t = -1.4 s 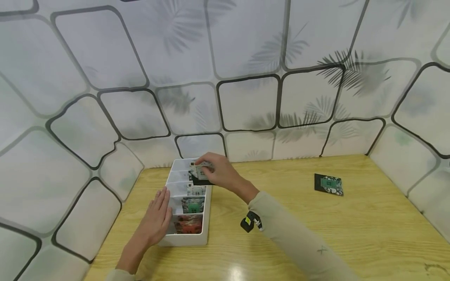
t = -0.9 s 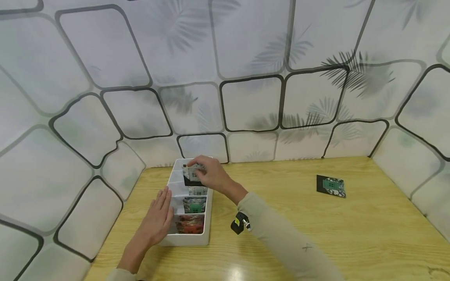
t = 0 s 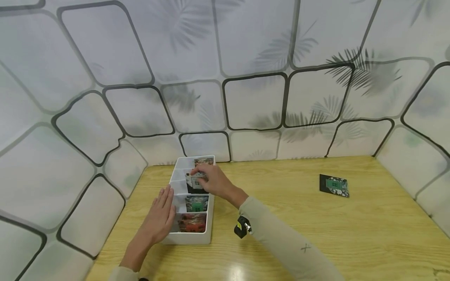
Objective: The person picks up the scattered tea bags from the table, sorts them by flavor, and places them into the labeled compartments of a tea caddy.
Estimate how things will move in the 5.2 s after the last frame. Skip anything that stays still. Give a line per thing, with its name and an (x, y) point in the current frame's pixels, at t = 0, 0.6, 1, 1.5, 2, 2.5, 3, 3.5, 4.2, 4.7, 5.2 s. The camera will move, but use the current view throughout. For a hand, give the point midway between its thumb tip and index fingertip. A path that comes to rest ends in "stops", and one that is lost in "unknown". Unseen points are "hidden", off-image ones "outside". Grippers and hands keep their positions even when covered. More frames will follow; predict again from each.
right hand: (194, 176) (196, 178) (209, 174) (235, 174) (262, 172) (284, 166) (302, 162) (319, 166) (335, 177) (332, 179) (331, 181)

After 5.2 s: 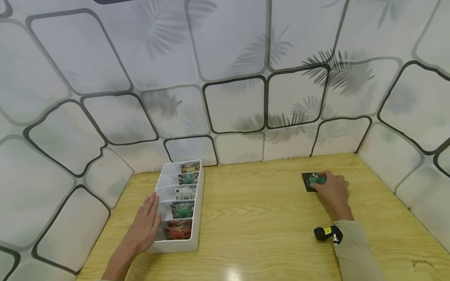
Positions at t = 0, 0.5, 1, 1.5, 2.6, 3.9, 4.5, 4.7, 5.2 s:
green and black tea bag: (316, 182) (316, 180) (319, 173) (316, 168) (299, 168) (247, 168) (222, 164) (211, 161) (191, 162)
right hand: (315, 179) (320, 177) (318, 169) (316, 166) (305, 163) (252, 161) (226, 159) (215, 156) (196, 157)

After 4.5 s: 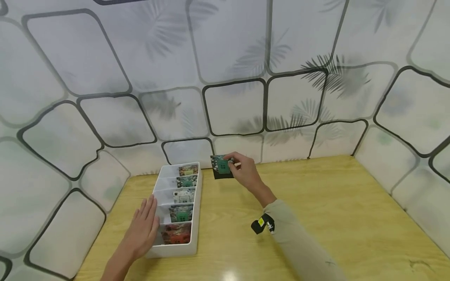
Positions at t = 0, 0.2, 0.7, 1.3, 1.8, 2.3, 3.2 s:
green and black tea bag: (222, 166) (211, 163) (191, 165) (182, 170) (183, 177) (185, 182) (185, 182)
right hand: (226, 161) (215, 159) (196, 160) (186, 165) (187, 171) (189, 171) (221, 176)

